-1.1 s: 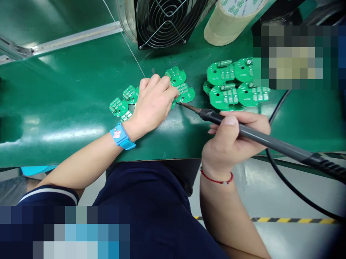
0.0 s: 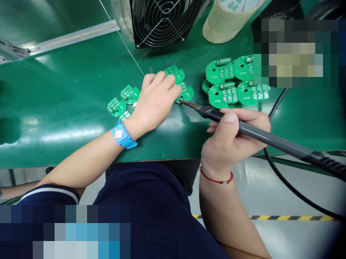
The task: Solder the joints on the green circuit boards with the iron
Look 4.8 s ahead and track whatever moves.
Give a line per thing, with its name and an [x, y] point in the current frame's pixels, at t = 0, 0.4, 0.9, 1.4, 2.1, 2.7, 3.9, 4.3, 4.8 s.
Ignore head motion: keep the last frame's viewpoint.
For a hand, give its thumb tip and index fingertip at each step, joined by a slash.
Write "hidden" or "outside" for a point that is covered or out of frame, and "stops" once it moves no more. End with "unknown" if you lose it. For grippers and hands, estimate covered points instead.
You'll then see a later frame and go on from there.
soldering iron: [259, 136] [263, 138] [255, 141] [182, 123] [185, 122] [184, 122] [187, 123] [203, 117] [224, 129]
thin solder wire: [131, 55] [133, 52] [78, 55] [51, 77] [88, 66] [94, 70] [60, 72] [57, 66] [59, 38]
green four-board circuit panel: [124, 105] [124, 105] [124, 105] [124, 105] [124, 105] [124, 105] [131, 108] [131, 109] [129, 111]
left hand: [174, 93]/[174, 99] [177, 90]/[175, 98] [134, 95]/[143, 93] [100, 116]/[108, 116] [118, 105]/[124, 105] [122, 103]/[128, 105] [109, 108]/[116, 104] [111, 112]/[115, 110] [111, 109]/[115, 111]
right hand: [231, 113]/[220, 114] [233, 116]/[222, 114] [223, 120]/[218, 115] [154, 115]/[159, 106] [157, 112]/[161, 110] [156, 112]/[160, 109] [161, 111]/[164, 104] [180, 105]/[183, 99] [197, 112]/[201, 104]

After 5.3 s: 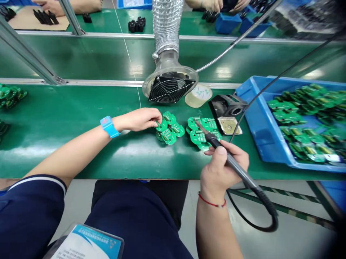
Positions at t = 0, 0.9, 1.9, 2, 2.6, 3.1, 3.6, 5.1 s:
soldering iron: [231, 161] [203, 142] [205, 145] [206, 144] [208, 146] [184, 146] [195, 146] [194, 144]
thin solder wire: [135, 78] [137, 78] [116, 78] [116, 78] [113, 82] [125, 88] [107, 92] [119, 104]
green four-board circuit panel: [169, 127] [172, 123] [169, 125] [169, 124] [163, 130] [163, 127] stops
left hand: [155, 125]/[157, 126] [157, 128]/[157, 128] [158, 120]/[155, 123] [157, 120]/[155, 123] [150, 122]/[148, 124] [160, 136]/[160, 129] [140, 131]/[142, 134] [143, 125]/[143, 129]
right hand: [217, 147]/[219, 143] [188, 134]/[190, 127] [192, 134]/[193, 128] [192, 135]/[194, 129] [194, 136]/[196, 130] [165, 136]/[168, 124] [177, 136]/[178, 126] [180, 139]/[177, 133]

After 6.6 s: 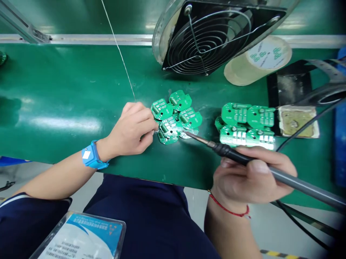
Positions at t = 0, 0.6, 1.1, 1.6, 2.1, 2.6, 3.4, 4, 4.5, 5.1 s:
soldering iron: [265, 170] [250, 167] [250, 167] [249, 167] [247, 167] [257, 170] [275, 171] [274, 182] [272, 181] [268, 179]
thin solder wire: [125, 69] [129, 71] [132, 71] [132, 77] [138, 77] [123, 83] [132, 66] [129, 68] [131, 71] [133, 73]
left hand: [152, 127]/[153, 132] [155, 129]/[154, 133] [158, 130]/[159, 134] [161, 131]/[160, 135] [165, 131]/[162, 136] [166, 134]/[169, 136] [175, 128]/[171, 133] [165, 116]/[171, 120] [166, 117]/[172, 120] [169, 116]/[174, 120]
right hand: [249, 161]/[241, 150] [222, 155]/[217, 146] [225, 154]/[219, 145] [223, 154]/[217, 145] [222, 153]/[215, 144] [226, 154]/[221, 142] [237, 144]/[255, 126] [240, 158]/[233, 148] [239, 159]/[236, 148] [237, 158]/[235, 146]

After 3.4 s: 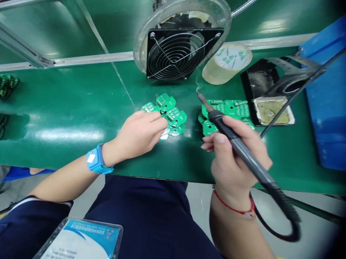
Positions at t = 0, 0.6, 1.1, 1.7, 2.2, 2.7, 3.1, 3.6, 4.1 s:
soldering iron: [244, 153] [246, 163] [243, 162] [241, 161] [242, 161] [241, 160] [239, 160] stops
thin solder wire: [120, 79] [115, 80] [117, 82] [120, 84] [122, 83] [124, 84] [125, 85] stops
left hand: [162, 126]/[160, 131] [153, 117]/[159, 120] [154, 117]/[160, 120] [157, 117]/[162, 120] [160, 116]/[163, 121] [162, 118]/[166, 122] [163, 118]/[166, 122] [162, 120]/[164, 124] [165, 120]/[167, 122]
right hand: [213, 135]/[224, 117] [218, 146]/[212, 139] [218, 147]/[214, 138] stops

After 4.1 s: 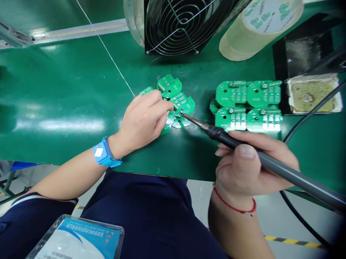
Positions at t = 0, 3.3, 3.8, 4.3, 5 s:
soldering iron: [265, 161] outside outside [329, 166] [162, 123]
thin solder wire: [117, 67] [67, 41] stops
green four-board circuit panel: [248, 106] [248, 106] [249, 105] [184, 107] [102, 110]
green four-board circuit panel: hidden [237, 114] [242, 116] [190, 121] [151, 109]
left hand: [166, 109]/[169, 111] outside [237, 95]/[229, 87] [171, 102]/[159, 103] [87, 114]/[90, 105]
right hand: [236, 141]/[231, 129] outside outside [289, 138]/[327, 110] [148, 126]/[151, 110]

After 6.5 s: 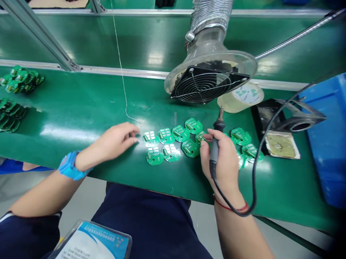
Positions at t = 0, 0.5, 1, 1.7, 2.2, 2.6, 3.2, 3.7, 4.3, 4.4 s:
soldering iron: [215, 148] [241, 172] [250, 191] [246, 188] [246, 185] [250, 188] [276, 172] [269, 172] stops
thin solder wire: [124, 86] [117, 80] [144, 90] [156, 98] [158, 97] [161, 96] [162, 96] [162, 93] [167, 92] [167, 91]
left hand: [136, 138]/[139, 134] [150, 121]/[150, 123] [166, 132]/[166, 136] [175, 135]/[169, 139] [176, 135]/[171, 139] [178, 134]/[171, 139] [185, 130]/[190, 135] [184, 123]/[184, 127] [187, 126]/[185, 130] [186, 125]/[185, 130]
right hand: [202, 142]/[205, 131] [217, 160]/[222, 148] [217, 169]/[218, 161] [217, 168]/[217, 159] [218, 166]/[217, 157] [219, 167]/[219, 157] [249, 155]/[246, 146] [237, 154]/[232, 148] stops

